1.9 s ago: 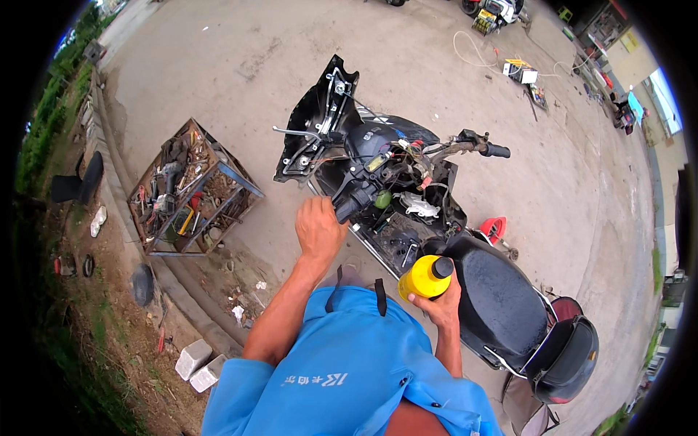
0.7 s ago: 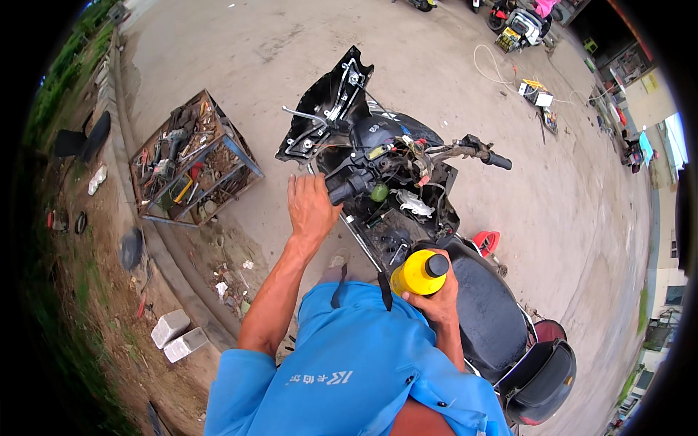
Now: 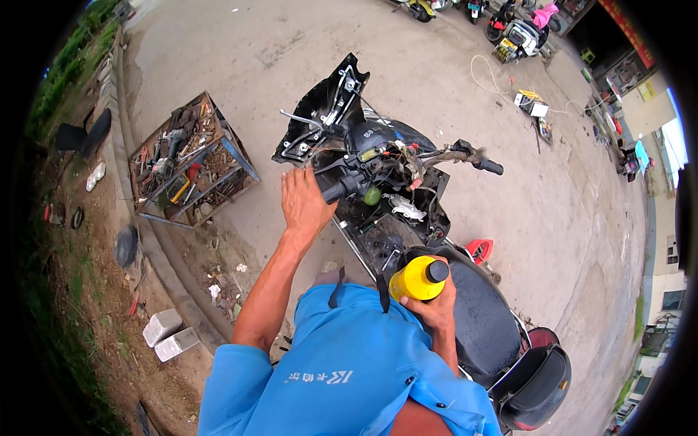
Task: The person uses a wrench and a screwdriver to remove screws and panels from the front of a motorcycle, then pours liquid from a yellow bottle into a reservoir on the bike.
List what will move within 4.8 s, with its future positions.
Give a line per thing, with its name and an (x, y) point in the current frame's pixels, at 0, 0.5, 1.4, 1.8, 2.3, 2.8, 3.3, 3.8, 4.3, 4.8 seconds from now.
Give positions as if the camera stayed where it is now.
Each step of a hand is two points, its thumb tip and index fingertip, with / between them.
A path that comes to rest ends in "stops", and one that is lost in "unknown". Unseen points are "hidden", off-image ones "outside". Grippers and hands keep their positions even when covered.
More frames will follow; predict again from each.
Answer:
yellow bottle with black cap: (420, 279) (415, 277) (409, 281) (395, 279) (408, 237) stops
black brake reservoir lid: hidden hidden hidden hidden hidden (407, 245) (407, 245) (391, 246) (393, 250) (407, 271)
black brake lever: (326, 168) (325, 171) (321, 175) (302, 167) (278, 148) hidden hidden hidden (271, 139) (309, 169)
left hand: (333, 197)/(309, 164) (332, 203)/(315, 176) (326, 200)/(311, 175) (301, 201)/(293, 169) (281, 194)/(272, 158) (289, 187)/(273, 169) (255, 181)/(244, 163) (254, 182)/(240, 156) (272, 185)/(260, 165) (310, 208)/(293, 166)
right hand: (401, 299)/(419, 265) (398, 297)/(414, 262) (393, 294)/(413, 267) (382, 287)/(402, 270) (400, 238)/(419, 238) (402, 232)/(421, 236) (376, 249)/(391, 251) (359, 248)/(374, 245) (366, 254)/(381, 252) (387, 289)/(408, 278)

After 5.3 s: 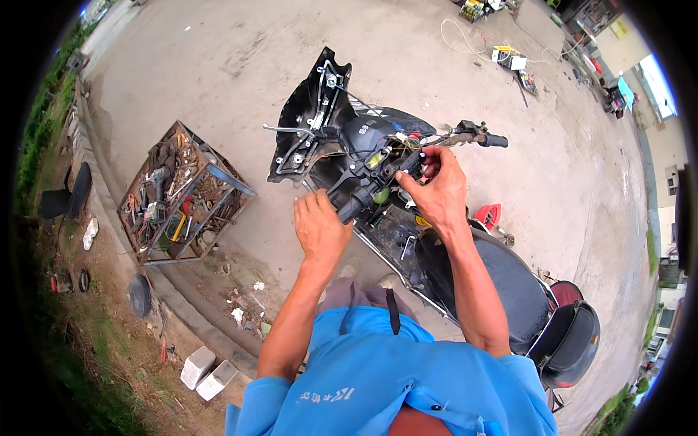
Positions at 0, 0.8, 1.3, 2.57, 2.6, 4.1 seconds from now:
black brake reservoir lid: (412, 162) (379, 158) (380, 164) (378, 158) stops
black brake lever: (337, 183) (339, 184) (337, 184) (316, 174) (315, 174) (327, 185)
left hand: (345, 214)/(322, 189) (351, 222)/(323, 188) (347, 219)/(319, 185) (329, 204)/(301, 173) (328, 204)/(298, 173) (333, 229)/(308, 191)
right hand: (401, 177)/(426, 156) (370, 172)/(394, 150) (371, 181)/(383, 155) (419, 223)/(435, 198) (422, 231)/(437, 207) (369, 202)/(335, 202)

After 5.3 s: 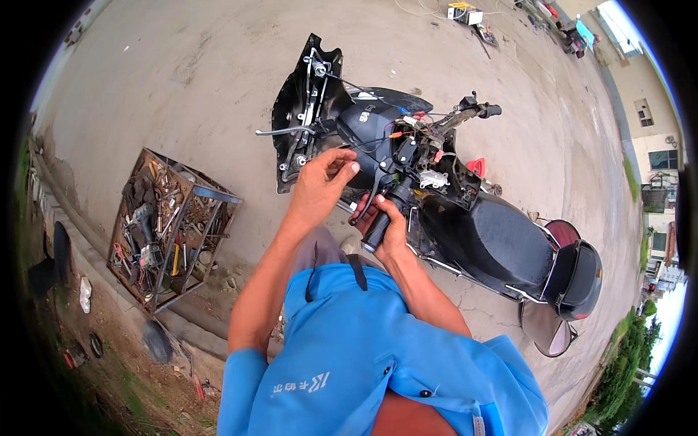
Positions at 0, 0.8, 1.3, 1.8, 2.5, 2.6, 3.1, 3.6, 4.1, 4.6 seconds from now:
black brake lever: (370, 198) (356, 189) (372, 198) (375, 196) (372, 199) (355, 190) stops
left hand: (357, 166)/(352, 157) (415, 152)/(401, 150) (416, 155)/(402, 152) (410, 152)/(398, 150) (403, 149)/(392, 146) (404, 149)/(391, 147) (407, 143)/(392, 147) (408, 159)/(395, 142) (400, 148)/(388, 134) (387, 141)/(372, 134)
right hand: (382, 195)/(364, 195) (389, 204)/(372, 204) (393, 208)/(376, 203) (383, 201)/(370, 203) (375, 196)/(352, 193) (380, 193)/(352, 189) (387, 197)/(358, 190) (391, 193)/(353, 185) (375, 185)/(341, 183) (362, 181)/(333, 180)

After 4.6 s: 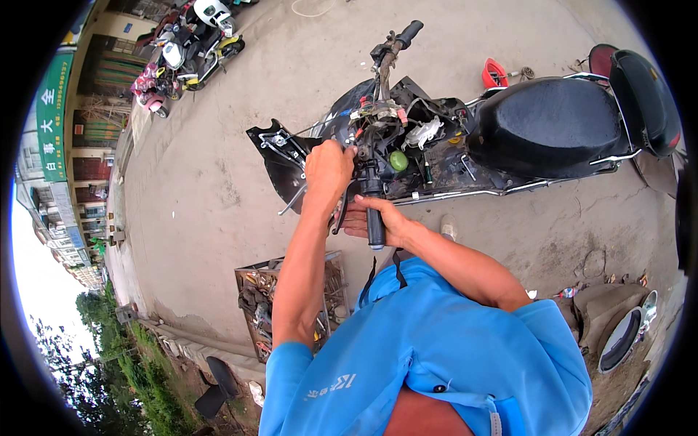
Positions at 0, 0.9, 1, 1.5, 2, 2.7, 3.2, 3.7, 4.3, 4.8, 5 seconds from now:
black brake lever: (342, 209) (358, 209) (346, 209) (351, 209) (357, 204) (376, 198) (374, 202) (358, 204) (356, 206) (365, 205) (355, 207)
left hand: (349, 150)/(337, 154) (325, 184)/(325, 186) (325, 198)/(326, 199) (350, 243)/(344, 241) (357, 233)/(340, 227) (356, 237)/(334, 227) (362, 242)/(339, 230) (363, 242)/(338, 228) (362, 243)/(337, 229) (364, 244)/(337, 229) (367, 242)/(337, 225)
right hand: (356, 195)/(341, 209) (359, 203)/(353, 211) (360, 199)/(351, 206) (368, 191)/(352, 202) (378, 184)/(360, 198) (383, 183)/(377, 196) (384, 184)/(379, 197) (383, 174)/(361, 195) (382, 173)/(358, 194) (385, 178)/(372, 190) (379, 176)/(360, 194)

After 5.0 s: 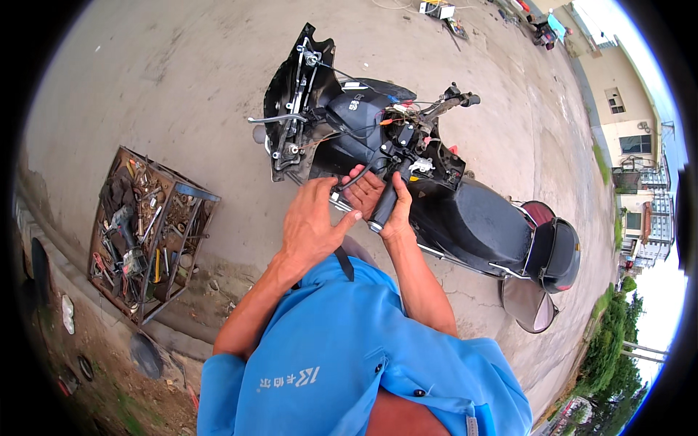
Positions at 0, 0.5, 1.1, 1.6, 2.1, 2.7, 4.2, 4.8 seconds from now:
black brake reservoir lid: (405, 135) (405, 135) (405, 135) (405, 135) (393, 133) (386, 131) (388, 136) (393, 132)
black brake lever: (359, 175) (369, 166) (363, 162) (357, 171) (353, 184) stops
left hand: (357, 215)/(332, 178) (389, 221)/(351, 167) (373, 199)/(344, 165) (362, 200)/(344, 182) (379, 148)/(371, 127) (372, 140)/(366, 128) (382, 142)/(378, 131) (386, 143)/(385, 136)
right hand: (400, 170)/(363, 168) (409, 186)/(381, 191) (430, 162)/(426, 165) (433, 155)/(428, 154) (391, 129)/(379, 118) (384, 124)/(370, 116) (391, 126)/(385, 120) (399, 122)/(393, 116)

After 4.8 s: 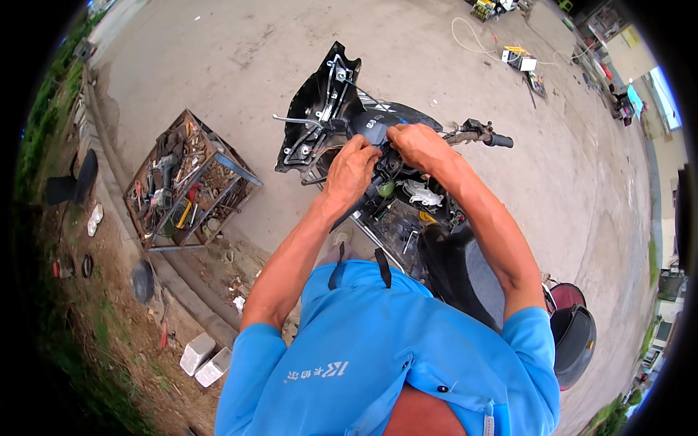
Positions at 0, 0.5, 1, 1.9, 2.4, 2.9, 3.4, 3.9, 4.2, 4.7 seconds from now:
black brake lever: (314, 182) (314, 182) (314, 182) (347, 182) (345, 183) (349, 183) (347, 181) (337, 175) (302, 181) (295, 178)
left hand: (376, 159)/(377, 153) (376, 158)/(375, 156) (376, 159)/(376, 156) (355, 225)/(336, 194) (350, 222)/(336, 201) (356, 223)/(336, 199) (352, 229)/(332, 193) (347, 226)/(317, 175) (315, 218)/(301, 186) (285, 205)/(272, 173)
right hand: (400, 144)/(395, 137) (398, 142)/(397, 140) (392, 142)/(398, 139) (383, 153)/(385, 136) (383, 151)/(385, 134) (387, 157)/(392, 138) (384, 158)/(392, 139) (408, 177)/(416, 168) (403, 281)/(403, 281) (367, 224)/(370, 215)

